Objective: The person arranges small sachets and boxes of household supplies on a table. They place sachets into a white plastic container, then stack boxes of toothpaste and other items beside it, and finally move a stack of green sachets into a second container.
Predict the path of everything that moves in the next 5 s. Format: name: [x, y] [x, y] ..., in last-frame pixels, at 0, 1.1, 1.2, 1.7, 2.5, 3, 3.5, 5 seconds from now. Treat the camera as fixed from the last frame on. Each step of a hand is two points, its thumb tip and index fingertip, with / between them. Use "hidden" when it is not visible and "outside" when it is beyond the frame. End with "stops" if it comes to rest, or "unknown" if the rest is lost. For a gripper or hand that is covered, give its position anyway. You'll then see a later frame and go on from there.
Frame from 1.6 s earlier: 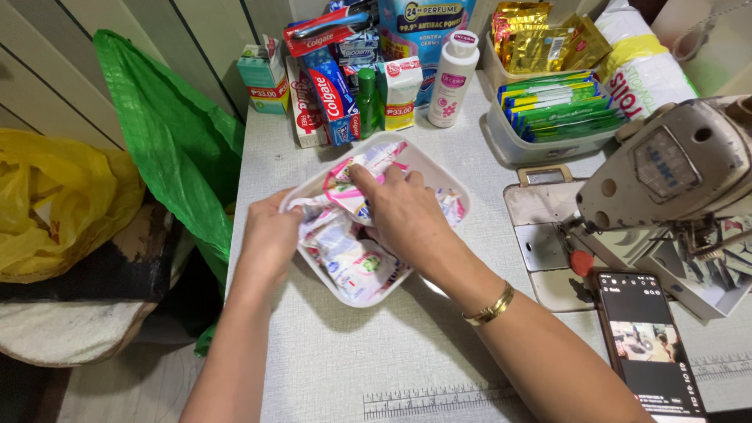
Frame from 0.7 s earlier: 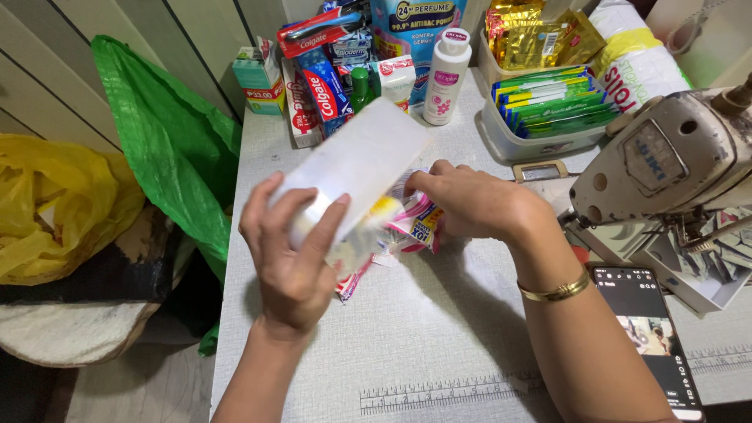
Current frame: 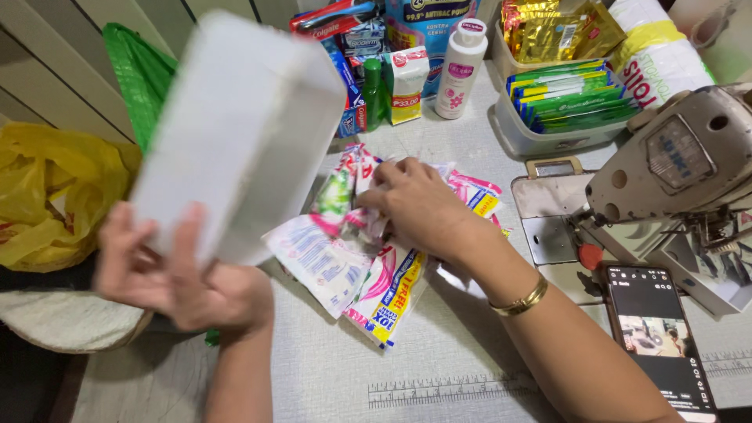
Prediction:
white plastic container: [241, 141] [247, 211] [260, 223] [291, 238] [260, 286] [338, 267] [369, 275] [369, 275]
pink and white Ariel sachet: [343, 190] [389, 165] [389, 165] [389, 165] [404, 147] [406, 142] [406, 142] [398, 137]
pink and white Ariel sachet: [388, 294] [388, 294] [388, 294] [388, 294] [442, 249] [463, 235] stops
pink and white Ariel sachet: hidden hidden [500, 255] [500, 255] [527, 240] [513, 260] stops
pink and white Ariel sachet: [320, 261] [393, 242] [400, 240] [400, 240] [403, 191] [426, 185] stops
left hand: [210, 222]/[205, 216] [189, 254]/[171, 221] [200, 264]/[190, 238] [282, 347]/[264, 309] [369, 363]/[348, 345] [473, 340]/[421, 303] [383, 250]/[345, 212] [293, 143]/[303, 139]
right hand: [397, 233]/[363, 206] [399, 241]/[386, 239] [401, 238]/[386, 233] [449, 224]/[431, 183] [429, 229]/[426, 226] [464, 181]/[457, 173] [469, 238]/[457, 197] [434, 124]/[436, 116]

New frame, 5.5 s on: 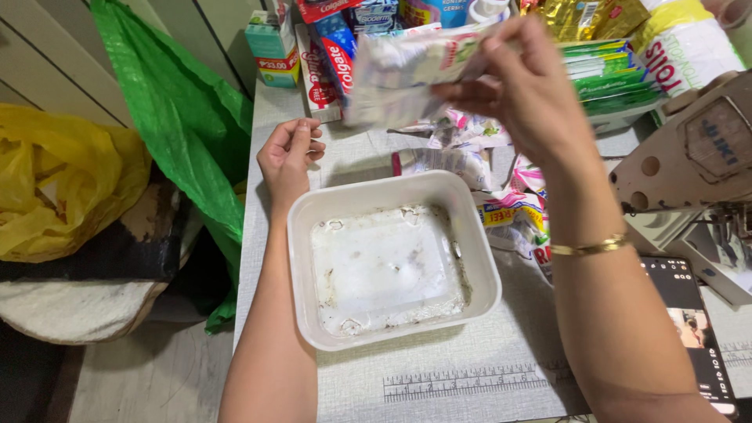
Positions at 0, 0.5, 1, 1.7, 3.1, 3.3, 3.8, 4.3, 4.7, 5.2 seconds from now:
white plastic container: [394, 258] [394, 258] [394, 258] [394, 258] [386, 251] [385, 251] [398, 246] stops
pink and white Ariel sachet: hidden [428, 114] [410, 83] [370, 164] [349, 211] [349, 209] [368, 203] stops
pink and white Ariel sachet: hidden hidden hidden hidden hidden hidden [449, 121] [461, 111] [404, 138] [373, 187]
pink and white Ariel sachet: [414, 73] [376, 154] [359, 165] stops
left hand: [305, 125]/[316, 124] [333, 139]/[340, 137] [283, 116]/[323, 125] [335, 149]/[332, 151] [338, 210]/[348, 184] [337, 195]/[341, 185] [347, 189]/[349, 175] [353, 188]/[355, 171] [380, 190]/[371, 129] [313, 144]/[325, 127]
right hand: [490, 41]/[489, 47] [462, 127]/[465, 99] [434, 87]/[439, 76] [388, 156]/[395, 146] [374, 199]/[371, 193] [371, 197]/[371, 182] [447, 127]/[449, 107] [489, 99]/[479, 92] [432, 99]/[425, 89] [402, 197]/[408, 176]

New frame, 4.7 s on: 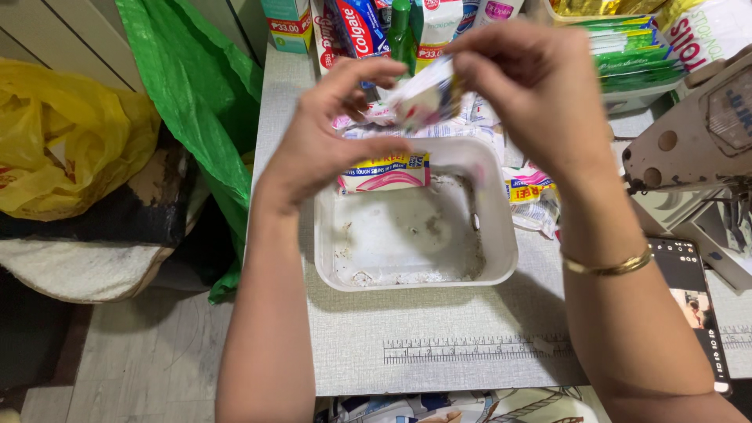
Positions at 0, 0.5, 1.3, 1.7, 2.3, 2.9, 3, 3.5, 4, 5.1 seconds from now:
white plastic container: [415, 214] [415, 214] [404, 212] [409, 215] [403, 211] [397, 214] [397, 214] [397, 214] [394, 202] [397, 205]
pink and white Ariel sachet: [425, 96] [389, 151] [357, 181] [371, 192] [368, 189] [374, 160] stops
pink and white Ariel sachet: hidden hidden [500, 93] [492, 85] [509, 54] [371, 190] [375, 190] [363, 203] [360, 183] [383, 184]
pink and white Ariel sachet: hidden hidden hidden hidden [508, 97] [508, 97] [508, 97] [508, 97] [508, 97] [506, 66]
left hand: [397, 153]/[391, 88] [331, 99]/[344, 83] [368, 191]/[374, 134] [360, 194]/[364, 140] [361, 152]/[361, 137] [353, 179]/[345, 166] [355, 180]/[346, 162] [339, 135]/[334, 126] [367, 173]/[366, 108] [361, 200]/[369, 116]
right hand: [457, 56]/[450, 45] [418, 162]/[424, 142] [377, 176]/[374, 160] [478, 92]/[480, 72] [519, 44]/[525, 29] [386, 186]/[392, 159] [392, 210]/[397, 180] [393, 194]/[390, 191] [393, 174]/[393, 163] [532, 41]/[540, 31]

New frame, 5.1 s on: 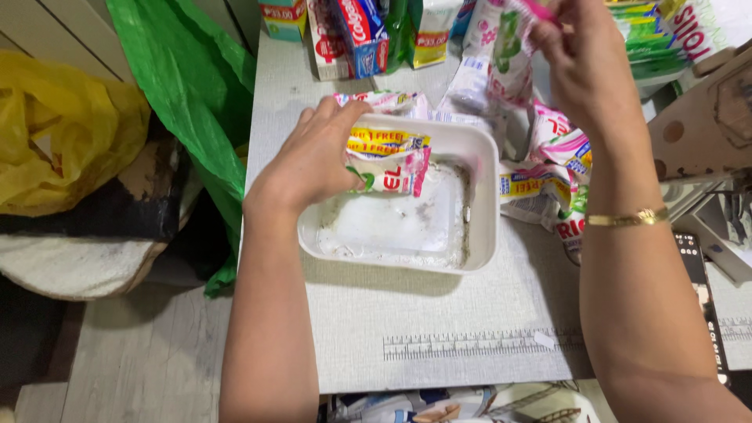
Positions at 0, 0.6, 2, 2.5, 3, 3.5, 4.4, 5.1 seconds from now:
white plastic container: [397, 194] [400, 193] [396, 189] [386, 181] [389, 176] [391, 175] [403, 179] [403, 175]
pink and white Ariel sachet: [383, 173] [383, 171] [375, 148] [375, 148] hidden hidden [381, 141] [382, 141]
pink and white Ariel sachet: [511, 49] [456, 101] [365, 207] [348, 185] [348, 168] [352, 164] [373, 169] [376, 167]
left hand: [360, 190]/[368, 102] [362, 190]/[368, 104] [349, 185]/[349, 163] [334, 149]/[329, 127] [343, 171]/[346, 138] [349, 182]/[330, 115] [353, 201]/[346, 112] [356, 194]/[352, 104]
right hand: [537, 24]/[545, 12] [448, 112]/[436, 6] [397, 210]/[393, 168] [379, 216]/[368, 168] [381, 196]/[368, 158] [399, 170]/[387, 149] [434, 101]/[437, 84] [479, 104]/[482, 86]

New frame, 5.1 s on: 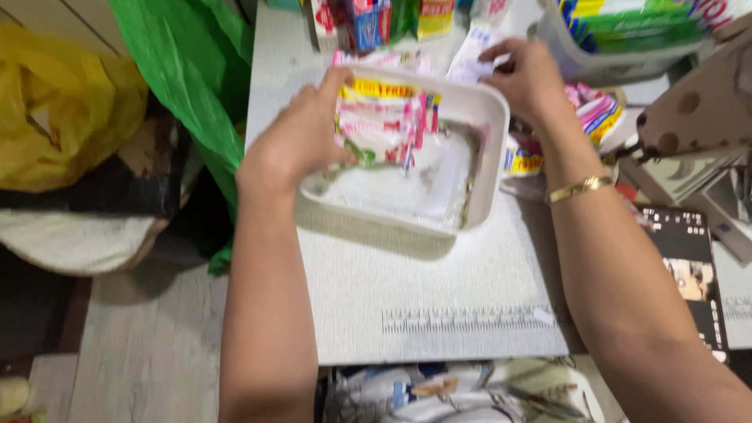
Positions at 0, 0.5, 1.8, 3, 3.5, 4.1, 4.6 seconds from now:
pink and white Ariel sachet: [382, 115] [374, 120] [397, 109] stops
pink and white Ariel sachet: [376, 143] [366, 147] [383, 118] stops
pink and white Ariel sachet: [476, 56] [457, 58] [364, 159] [375, 157] [371, 164] stops
pink and white Ariel sachet: [595, 114] [595, 114] hidden [541, 95] [439, 103] [403, 133] [353, 159]
left hand: [356, 171]/[352, 78] [350, 169]/[348, 81] [340, 175]/[343, 87] [350, 176]/[344, 92] [362, 97]/[365, 47] [372, 151]/[364, 133] [340, 112]/[331, 76]
right hand: [484, 81]/[488, 62] [504, 63]/[508, 74] [450, 102]/[447, 83] [516, 67]/[543, 47] [476, 79]/[472, 66] [436, 148]/[425, 117] [375, 168]/[371, 158]

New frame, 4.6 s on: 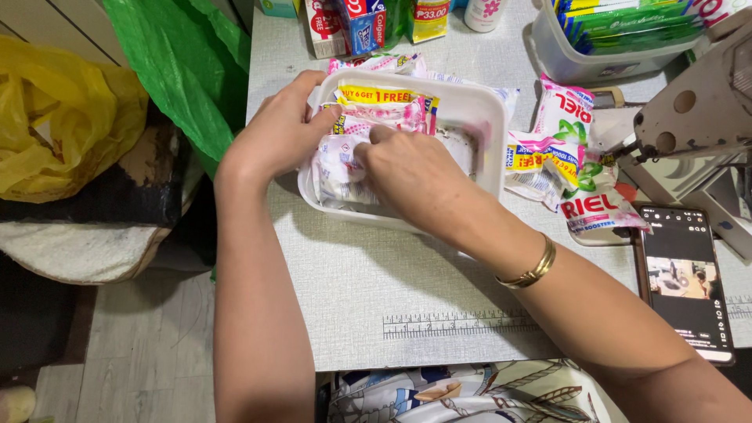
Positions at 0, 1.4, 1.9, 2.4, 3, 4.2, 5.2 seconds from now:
white plastic container: [403, 153] [420, 151] stops
pink and white Ariel sachet: [350, 162] [356, 164] [380, 169] [380, 169] [380, 169] [380, 169] hidden
pink and white Ariel sachet: [564, 118] [564, 118] [546, 101] [537, 93] [543, 26] [431, 128] [362, 176]
left hand: [336, 116]/[326, 79] [350, 114]/[338, 99] [351, 96]/[336, 90] [347, 81]/[328, 79] [346, 79]/[329, 80] [356, 54]/[353, 67] [375, 69]/[374, 61]
right hand: [372, 171]/[368, 161] [369, 188]/[363, 122] [492, 88]/[512, 77] [533, 115]/[556, 101] [564, 1]/[558, 16] [442, 130]/[433, 112] [387, 199]/[377, 163]

